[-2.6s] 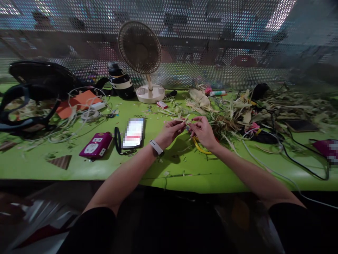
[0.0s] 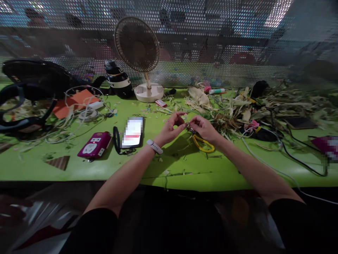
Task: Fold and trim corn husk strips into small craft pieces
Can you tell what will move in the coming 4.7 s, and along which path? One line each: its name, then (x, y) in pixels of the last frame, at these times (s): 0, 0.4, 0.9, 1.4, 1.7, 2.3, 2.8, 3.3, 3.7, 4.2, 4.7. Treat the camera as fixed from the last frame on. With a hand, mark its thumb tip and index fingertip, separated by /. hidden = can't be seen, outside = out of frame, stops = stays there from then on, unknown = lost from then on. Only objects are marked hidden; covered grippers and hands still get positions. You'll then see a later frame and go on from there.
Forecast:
left hand: (188, 125)/(186, 115) (191, 124)/(191, 125) (190, 125)/(189, 126) (188, 121)/(188, 121) (187, 121)/(186, 124) (190, 127)/(191, 128) (191, 126)/(191, 124) (187, 121)/(188, 120) (188, 124)/(189, 123) (189, 126)/(191, 125) (190, 126)/(192, 127)
right hand: (188, 123)/(190, 124) (190, 121)/(191, 123) (192, 118)/(196, 119) (187, 122)/(189, 127) (189, 124)/(190, 126) (190, 124)/(190, 126) (191, 122)/(192, 124) (193, 118)/(194, 119) (191, 123)/(191, 124) stops

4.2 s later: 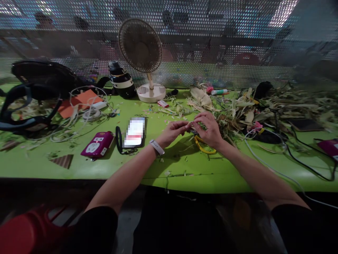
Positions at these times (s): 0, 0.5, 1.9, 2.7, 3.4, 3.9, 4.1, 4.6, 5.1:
left hand: (191, 127)/(193, 126) (192, 127)/(193, 128) (191, 125)/(190, 122) (191, 125)/(190, 128) (191, 124)/(188, 124) (190, 123)/(185, 122) (188, 121)/(183, 120) (190, 123)/(186, 121) (192, 125)/(187, 122)

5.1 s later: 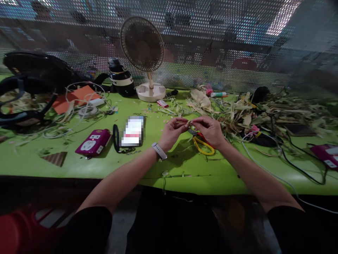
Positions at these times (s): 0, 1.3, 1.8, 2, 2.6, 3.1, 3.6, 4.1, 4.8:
small folded corn husk strip: (190, 123) (189, 125) (190, 125) (191, 125) (194, 130) (194, 129) (194, 130) (191, 123) (191, 126)
left hand: (191, 126)/(186, 123) (192, 127)/(186, 124) (192, 127)/(185, 122) (193, 128)/(184, 123) (196, 132)/(185, 128) (195, 132)/(185, 128) (196, 133)/(184, 129) (191, 126)/(178, 122) (193, 129)/(184, 128)
right hand: (192, 123)/(191, 123) (193, 126)/(190, 127) (192, 125)/(197, 118) (193, 126)/(198, 118) (197, 132)/(192, 122) (195, 131)/(192, 121) (193, 129)/(195, 120) (193, 124)/(194, 123) (194, 126)/(193, 127)

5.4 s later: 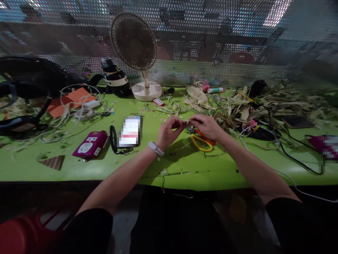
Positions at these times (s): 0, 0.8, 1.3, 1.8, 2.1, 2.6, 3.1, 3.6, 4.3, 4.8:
small folded corn husk strip: (188, 123) (185, 126) (185, 126) (187, 127) (187, 125) (186, 129) (186, 127) (187, 133) (184, 127) (188, 127)
left hand: (189, 127)/(180, 126) (186, 118)/(181, 127) (186, 120)/(181, 128) (187, 121)/(182, 128) (187, 120)/(183, 128) (186, 121)/(182, 128) (185, 120)/(181, 127) (189, 125)/(185, 131) (185, 119)/(181, 127) (189, 122)/(183, 127)
right hand: (190, 122)/(187, 122) (187, 126)/(186, 128) (187, 122)/(191, 128) (188, 120)/(194, 128) (186, 121)/(192, 130) (189, 119)/(192, 129) (190, 119)/(192, 132) (187, 124)/(191, 134) (185, 124)/(189, 132) (190, 120)/(195, 129)

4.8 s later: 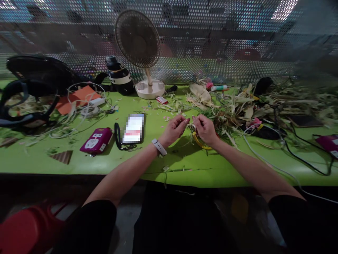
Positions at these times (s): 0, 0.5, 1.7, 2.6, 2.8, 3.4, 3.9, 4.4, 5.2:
left hand: (191, 120)/(185, 125) (194, 125)/(190, 122) (192, 125)/(188, 125) (188, 131)/(186, 130) (187, 132)/(186, 131) (190, 130)/(187, 127) (189, 129)/(188, 129) (194, 131)/(192, 129) (193, 127)/(190, 124)
right hand: (192, 117)/(197, 127) (195, 116)/(199, 127) (192, 119)/(195, 125) (188, 124)/(193, 130) (187, 126)/(192, 132) (189, 122)/(193, 129) (189, 126)/(193, 129) (193, 123)/(197, 128) (193, 115)/(200, 123)

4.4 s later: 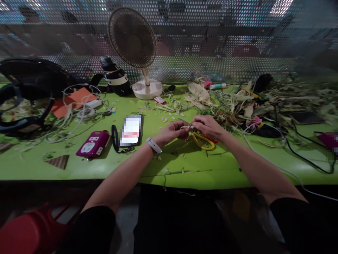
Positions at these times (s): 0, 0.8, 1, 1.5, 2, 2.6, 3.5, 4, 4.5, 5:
small folded corn husk strip: (190, 128) (187, 125) (189, 126) (189, 123) (189, 127) (190, 128) (188, 125) (192, 125) (196, 130) (201, 134)
left hand: (193, 131)/(191, 130) (192, 128)/(189, 124) (193, 129)/(189, 126) (190, 125)/(186, 114) (192, 134)/(190, 129) (194, 131)/(188, 130) (187, 119)/(184, 120) (193, 126)/(188, 132) (194, 131)/(190, 134) (196, 135)/(193, 139)
right hand: (192, 123)/(196, 128) (192, 115)/(198, 123) (190, 121)/(197, 128) (191, 123)/(193, 130) (189, 119)/(198, 129) (190, 120)/(195, 127) (189, 115)/(195, 126) (190, 115)/(196, 125) (191, 116)/(194, 127) (193, 127)/(197, 134)

